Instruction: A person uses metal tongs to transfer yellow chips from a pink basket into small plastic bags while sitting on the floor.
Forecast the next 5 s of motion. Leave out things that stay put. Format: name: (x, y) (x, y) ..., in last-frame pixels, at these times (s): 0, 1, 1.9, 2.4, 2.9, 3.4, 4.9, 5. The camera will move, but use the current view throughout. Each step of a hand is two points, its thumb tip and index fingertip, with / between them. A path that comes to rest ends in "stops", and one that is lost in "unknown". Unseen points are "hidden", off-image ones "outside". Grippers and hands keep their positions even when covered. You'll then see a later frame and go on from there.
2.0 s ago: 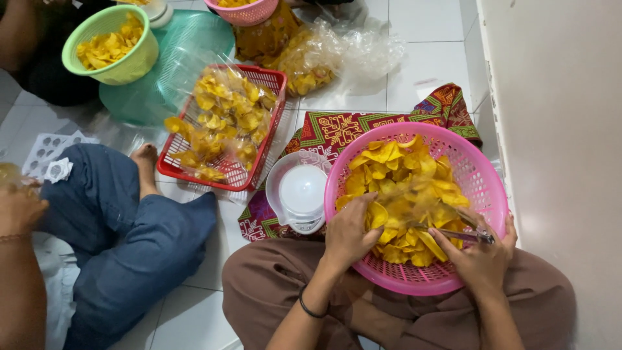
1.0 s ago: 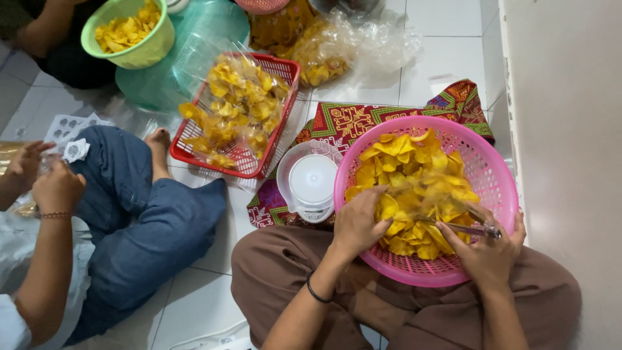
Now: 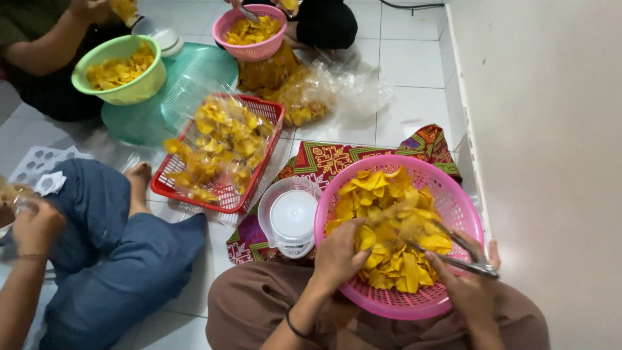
metal tongs: (461, 257) (406, 258) (438, 245) (440, 246) (438, 248) (469, 247) (444, 240) (450, 241)
small clear plastic bag: (391, 229) (383, 232) (390, 229) (389, 231) (388, 232) (336, 190) (391, 223) (392, 220)
left hand: (365, 250)/(361, 218) (363, 250)/(362, 220) (366, 252)/(363, 220) (365, 252)/(361, 221) (365, 254)/(361, 222) (350, 225)/(346, 205) (367, 249)/(363, 219) (366, 249)/(364, 219)
right hand: (428, 259)/(455, 231) (388, 271)/(403, 231) (420, 253)/(438, 232) (419, 256)/(436, 226) (416, 255)/(436, 226) (441, 244)/(449, 234) (425, 246)/(432, 231) (431, 247)/(443, 228)

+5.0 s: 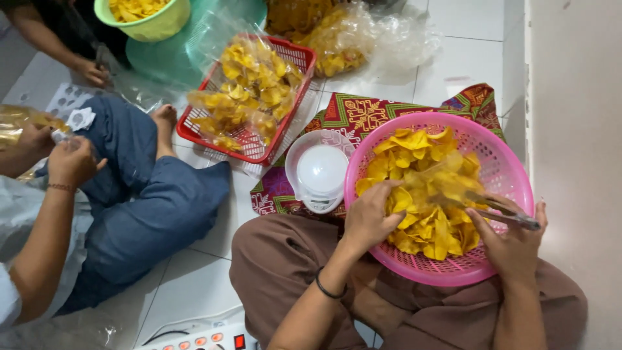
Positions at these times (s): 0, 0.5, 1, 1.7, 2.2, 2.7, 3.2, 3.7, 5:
metal tongs: (494, 211) (535, 218) (579, 211) (571, 228) (547, 244) (586, 224) (525, 212) (534, 222) (581, 261)
right hand: (470, 216)/(488, 197) (504, 212)/(523, 199) (599, 230)/(602, 203) (528, 215)/(579, 196) (497, 206)/(555, 196) (571, 217)/(584, 205) (486, 215)/(497, 211) (496, 227)/(516, 201) (525, 229)/(552, 220)

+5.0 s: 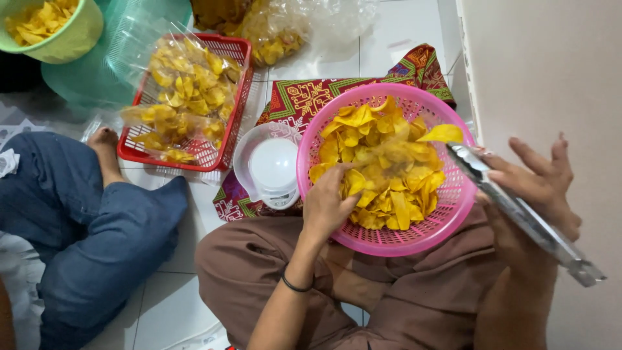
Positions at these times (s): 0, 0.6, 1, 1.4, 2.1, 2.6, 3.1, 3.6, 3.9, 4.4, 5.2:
metal tongs: (523, 214) (515, 203) (495, 172) (433, 171) (474, 162) (437, 166) (537, 154) (510, 181) (521, 171) (444, 179) (442, 176)
small clear plastic bag: (381, 165) (382, 167) (373, 159) (377, 161) (379, 160) (375, 163) (378, 162) (378, 164) (376, 164) (390, 174) (389, 173)
right hand: (471, 192)/(491, 180) (463, 197)/(490, 174) (451, 169)/(481, 136) (403, 179)/(415, 146) (437, 161)/(451, 148) (417, 176)/(420, 156) (556, 170)/(567, 155) (468, 177)/(500, 158) (502, 174)/(534, 156) (420, 191)/(432, 166) (420, 188)/(435, 163)

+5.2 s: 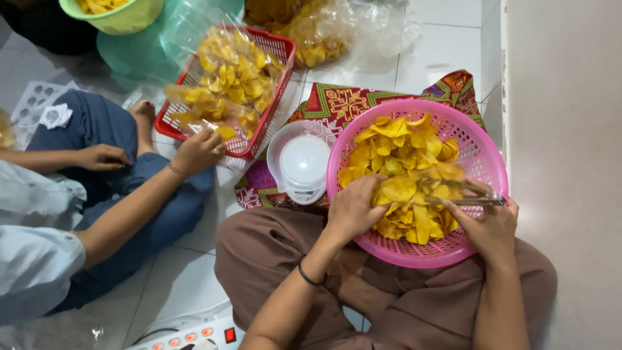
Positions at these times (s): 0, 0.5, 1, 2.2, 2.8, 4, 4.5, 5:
small clear plastic bag: (418, 185) (417, 186) (394, 170) (314, 147) (317, 149) (314, 151) (314, 151) (311, 145)
left hand: (386, 204)/(381, 176) (387, 204)/(383, 177) (386, 192)/(378, 166) (312, 159)/(301, 138) (307, 164)/(300, 144) (383, 203)/(383, 190) (377, 197)/(370, 198) (316, 145)/(297, 136)

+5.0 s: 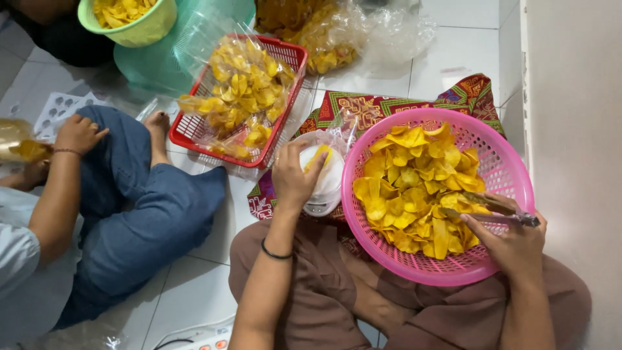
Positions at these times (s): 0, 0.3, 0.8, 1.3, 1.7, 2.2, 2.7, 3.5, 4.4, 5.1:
metal tongs: (496, 213) (495, 214) (495, 214) (519, 218) (531, 216) (530, 213) (546, 203) (481, 192) (593, 169) (486, 200)
small clear plastic bag: (321, 154) (325, 154) (326, 155) (327, 155) (408, 186) (410, 183) (409, 192) (417, 192) (407, 194) (400, 183)
left hand: (325, 154)/(306, 144) (338, 168)/(309, 137) (335, 166)/(315, 140) (339, 169)/(312, 140) (414, 219)/(391, 173) (416, 215)/(395, 178) (415, 220)/(395, 184) (418, 221)/(402, 186) (409, 218)/(395, 185) (401, 210)/(382, 175)
right hand: (462, 222)/(484, 195) (464, 224)/(487, 195) (462, 222)/(483, 196) (484, 218)/(505, 201) (494, 214)/(515, 197) (495, 206)/(508, 195) (517, 197)/(528, 183) (452, 201)/(464, 179) (529, 183)/(553, 140) (454, 207)/(463, 177)

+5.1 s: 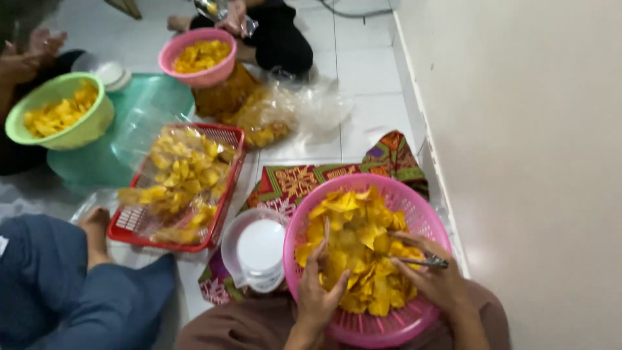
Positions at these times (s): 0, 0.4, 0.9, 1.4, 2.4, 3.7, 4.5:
metal tongs: (420, 255) (412, 272) (404, 272) (434, 274) (449, 271) (434, 270) (434, 269)
small clear plastic bag: (342, 248) (347, 242) (348, 247) (346, 248) (354, 250) stops
left hand: (348, 275)/(324, 243) (352, 267)/(329, 235) (354, 271)/(332, 238) (352, 271)/(326, 237) (361, 270)/(339, 236) stops
right hand: (394, 264)/(397, 235) (388, 285)/(398, 242) (385, 290)/(393, 257) (402, 270)/(410, 259) (430, 275)/(440, 261) (414, 271)/(421, 260) (412, 273)/(423, 255)

